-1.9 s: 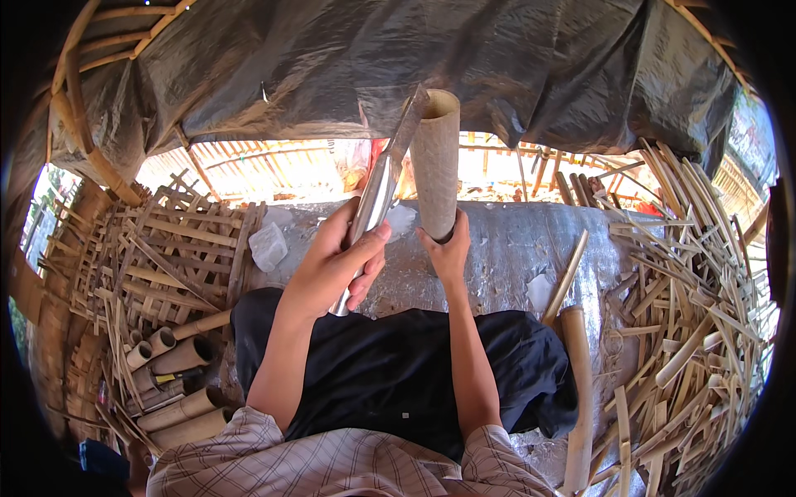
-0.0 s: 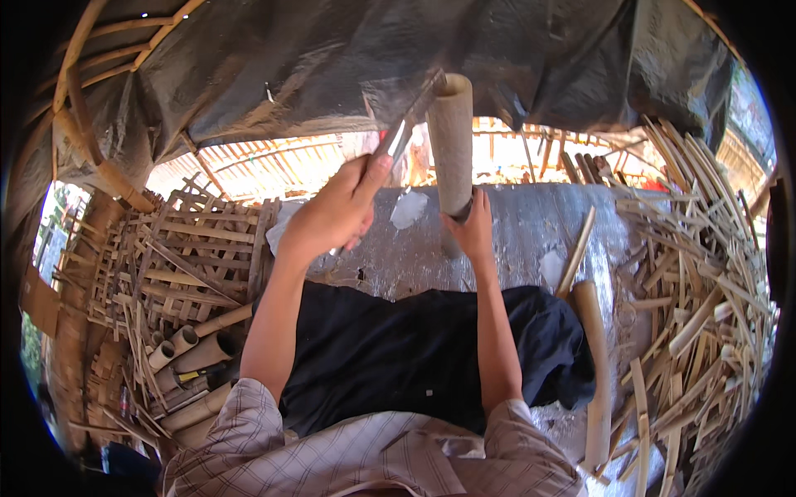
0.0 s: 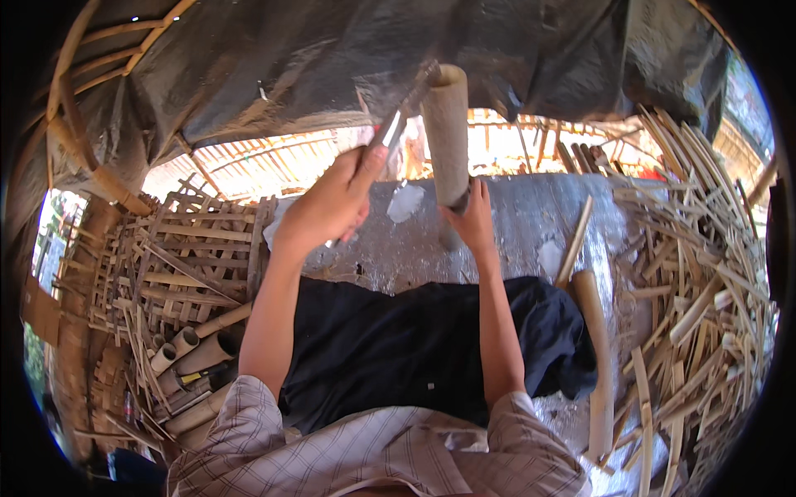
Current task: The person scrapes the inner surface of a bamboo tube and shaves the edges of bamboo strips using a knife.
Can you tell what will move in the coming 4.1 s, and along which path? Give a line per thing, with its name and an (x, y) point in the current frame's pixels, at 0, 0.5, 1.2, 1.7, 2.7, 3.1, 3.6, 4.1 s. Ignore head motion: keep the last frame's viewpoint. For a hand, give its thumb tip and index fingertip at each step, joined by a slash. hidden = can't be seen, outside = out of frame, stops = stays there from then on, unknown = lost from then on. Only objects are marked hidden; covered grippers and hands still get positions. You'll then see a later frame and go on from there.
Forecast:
steel knife with metal handle: (388, 137) (376, 131) (370, 133) (365, 123) (357, 124) (363, 136) (382, 163) (400, 146)
grey-green bamboo tube: (448, 159) (447, 168) (443, 181) (437, 176) (416, 169) (409, 172) (412, 182) (423, 171)
thick yellow bamboo club: (601, 360) (601, 360) (601, 360) (601, 360) (594, 352) (631, 228) (523, 94) (509, 109)
left hand: (382, 149)/(378, 177) (383, 138)/(376, 162) (378, 139)/(369, 171) (367, 135)/(361, 163) (364, 113)/(367, 140) (370, 116)/(380, 143) (402, 140)/(406, 162) (411, 139)/(412, 158)
right hand: (439, 208)/(465, 179) (545, 236)/(544, 224) (540, 311)/(556, 283) (541, 401)/(549, 373) (587, 391)/(594, 380) (617, 335)/(637, 299) (613, 195)/(614, 130) (593, 210)/(595, 137)

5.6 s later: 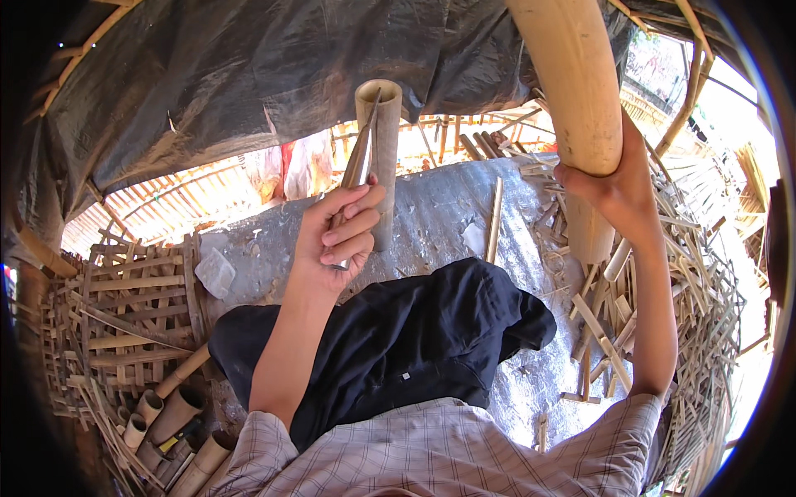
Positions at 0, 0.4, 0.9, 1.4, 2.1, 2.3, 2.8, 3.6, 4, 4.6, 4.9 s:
steel knife with metal handle: (357, 168) (368, 162) (361, 168) (364, 180) (367, 179) (363, 182) (357, 187) (363, 195) (367, 199) (369, 213) (374, 212)
grey-green bamboo tube: (383, 168) (387, 155) (370, 155) (367, 156) (371, 151) (368, 153) (365, 153) (370, 152) (377, 174) (379, 163) (381, 158)
thick yellow bamboo club: (582, 99) (476, 94) (518, 81) (582, 65) (555, 70) (554, 74) (519, 83) (568, 62) (424, 163) (421, 174) (452, 102)
left hand: (357, 186)/(376, 183) (377, 184)/(389, 179) (373, 183)/(380, 183) (382, 193)/(379, 198) (387, 196)/(375, 205) (382, 200)/(372, 208) (374, 203)/(362, 212) (377, 210)/(379, 210) (380, 205)/(377, 210) (378, 229)/(375, 229) (388, 230)/(388, 228)
right hand: (564, 173)/(572, 103) (545, 205)/(553, 144) (546, 167)/(545, 107) (564, 118)/(571, 56) (557, 133)/(566, 71) (529, 162)/(538, 100) (529, 151)/(538, 89) (534, 118)/(549, 70) (494, 214)/(489, 165) (487, 234)/(480, 181) (515, 173)/(510, 120)

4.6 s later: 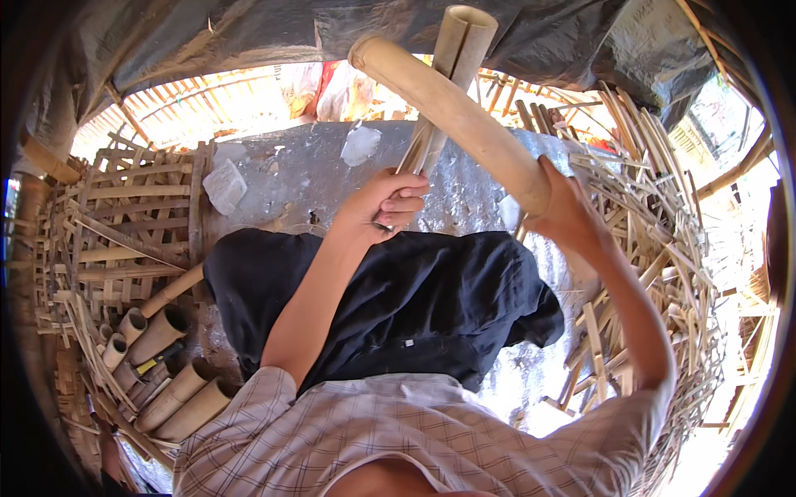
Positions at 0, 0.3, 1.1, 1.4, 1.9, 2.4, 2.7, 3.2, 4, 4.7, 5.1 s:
steel knife with metal handle: (413, 159) (418, 159) (389, 159) (386, 166) (394, 170) (393, 177) (380, 174) (390, 164) (392, 174) (398, 188) (394, 195)
grey-green bamboo tube: (439, 106) (442, 101) (411, 95) (404, 104) (413, 105) (412, 90) (394, 107) (407, 82) (412, 85) (424, 97) (415, 107)
thick yellow bamboo club: (479, 130) (538, 65) (560, 90) (532, 103) (590, 74) (458, 143) (610, 72) (464, 145) (464, 166) (462, 177) (592, 110)
left hand: (419, 180)/(415, 179) (430, 184)/(430, 181) (402, 180)/(404, 179) (404, 183)/(406, 182) (408, 192)/(409, 190) (407, 195)/(408, 195) (393, 194)/(396, 192) (403, 188)/(407, 187) (403, 191)/(406, 190) (409, 212)/(411, 210) (406, 218)/(408, 214)
right hand: (533, 217)/(541, 158) (589, 168)/(600, 111) (575, 187)/(583, 126) (539, 190)/(548, 146) (588, 154)/(596, 94) (528, 208)/(526, 162) (582, 146)/(594, 92) (526, 219)/(529, 170) (518, 234)/(525, 182) (515, 242)/(517, 200) (599, 199)/(611, 149)

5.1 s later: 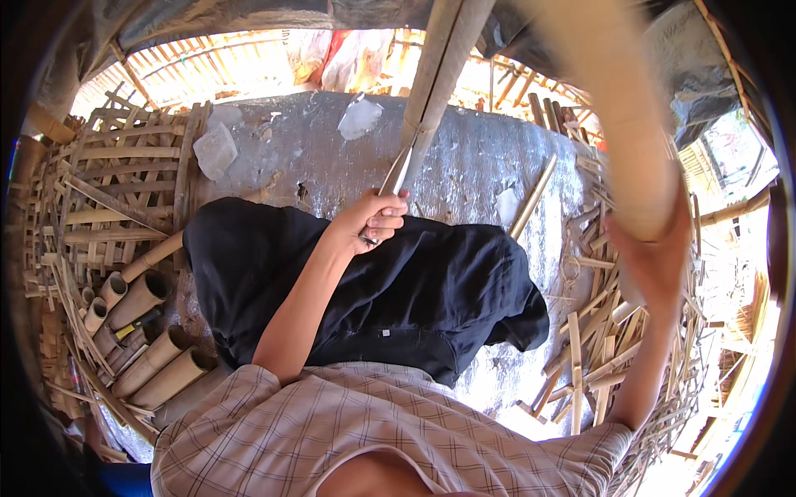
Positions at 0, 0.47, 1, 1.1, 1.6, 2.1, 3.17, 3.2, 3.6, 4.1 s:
steel knife with metal handle: (396, 176) (397, 192) (392, 185) (392, 185) (389, 191) (384, 194) (348, 150) (347, 150) (354, 144) (355, 144)
grey-green bamboo tube: (432, 87) (441, 88) (421, 100) (416, 106) (421, 90) (404, 85) (441, 82) (439, 82) (447, 80) (446, 90)
thick yellow bamboo club: (624, 124) (461, 179) (640, 132) (487, 123) (454, 188) (451, 194) (445, 206) (446, 206) (424, 221) (522, 92)
left hand: (404, 203)/(408, 199) (407, 214)/(407, 212) (399, 209)/(400, 207) (400, 210)/(400, 207) (396, 214)/(397, 211) (394, 214)/(394, 211) (339, 166)/(339, 161) (339, 166)/(339, 159) (335, 157)/(340, 147) (337, 158)/(338, 149)
right hand: (615, 221)/(637, 170) (503, 252)/(513, 202) (546, 202)/(571, 151) (511, 229)/(529, 181) (496, 262)/(508, 226) (491, 264)/(509, 235) (488, 264)/(502, 244) (488, 266)/(502, 245) (435, 293)/(440, 270) (441, 190)/(474, 154)

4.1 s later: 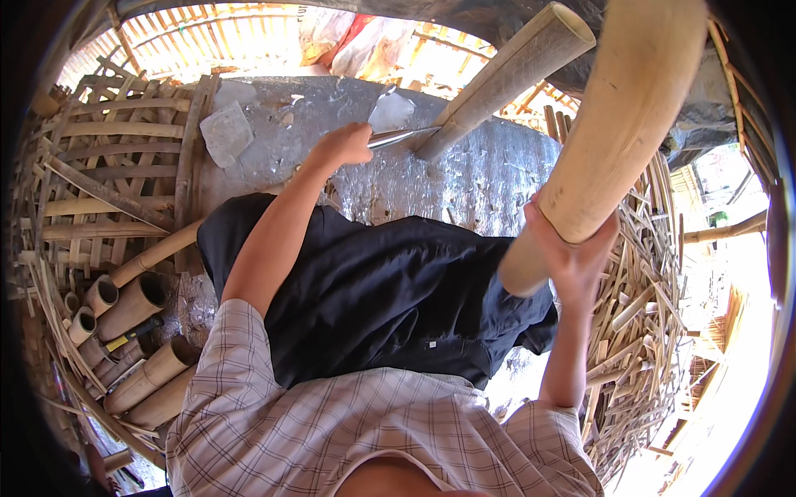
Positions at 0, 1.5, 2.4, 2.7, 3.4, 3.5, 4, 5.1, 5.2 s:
steel knife with metal handle: (383, 139) (388, 147) (384, 160) (377, 163) (377, 167) (379, 166) (377, 165) (366, 176) (366, 176)
grey-green bamboo tube: (485, 97) (462, 91) (439, 117) (447, 78) (461, 56) (459, 52) (453, 58) (451, 76) (443, 77)
thick yellow bamboo club: (609, 143) (543, 87) (486, 93) (433, 147) (491, 87) (488, 91) (477, 117) (431, 162) (430, 166)
left hand: (363, 152)/(362, 142) (367, 163)/(363, 151) (366, 177)/(360, 168) (361, 183)/(356, 174) (360, 185)/(352, 176) (362, 185)/(352, 176) (366, 180)/(356, 174) outside outside
right hand: (525, 217)/(551, 184) (503, 145)/(532, 111) (470, 161)/(489, 131) (441, 202)/(456, 176) (463, 158)/(485, 134) (460, 161)/(482, 137) (456, 184)/(475, 163) (422, 207)/(434, 177) (421, 205)/(435, 176)

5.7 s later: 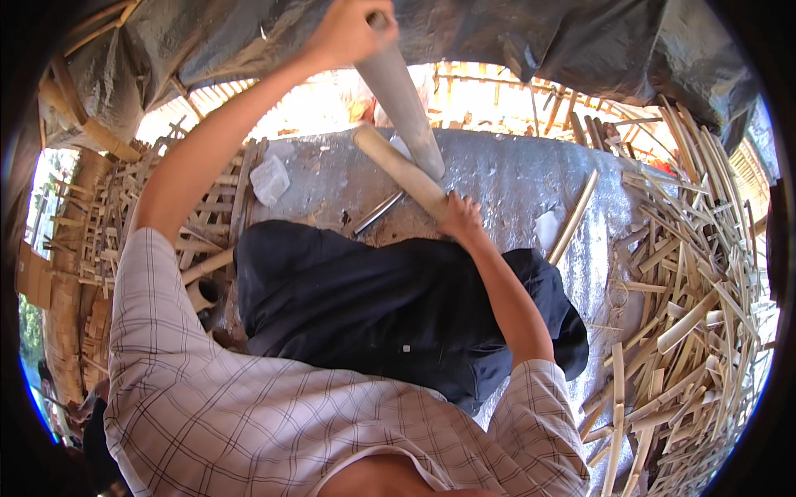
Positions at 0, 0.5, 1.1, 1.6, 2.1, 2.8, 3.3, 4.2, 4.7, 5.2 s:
steel knife with metal handle: (387, 207) (385, 209) (390, 206) (389, 211) (364, 183) (351, 211) (404, 180) (542, 217) (554, 178) (553, 175)
grey-green bamboo tube: (404, 109) (404, 134) (423, 90) (415, 102) (306, 84) (228, 200) (257, 161) (405, 161) (409, 161) (415, 158)
thick yellow bamboo club: (425, 193) (421, 192) (423, 156) (436, 190) (472, 183) (486, 215) stops
left hand: (393, 30)/(388, 21) (377, 65)/(369, 61) (441, 13)/(431, 8) outside (231, 1)/(225, 11) (136, 207)/(141, 212) (153, 192)/(159, 190) (322, 147)/(330, 149) (348, 154)/(341, 153) (386, 146)/(383, 152)
right hand: (442, 229)/(454, 198) (439, 224)/(449, 198) (447, 200)/(460, 173) (460, 227)/(467, 197) (504, 214)/(503, 184) (372, 222)/(379, 200) (391, 201)/(395, 190) (509, 221)/(517, 225) (531, 182)/(543, 187) (540, 175)/(546, 179)

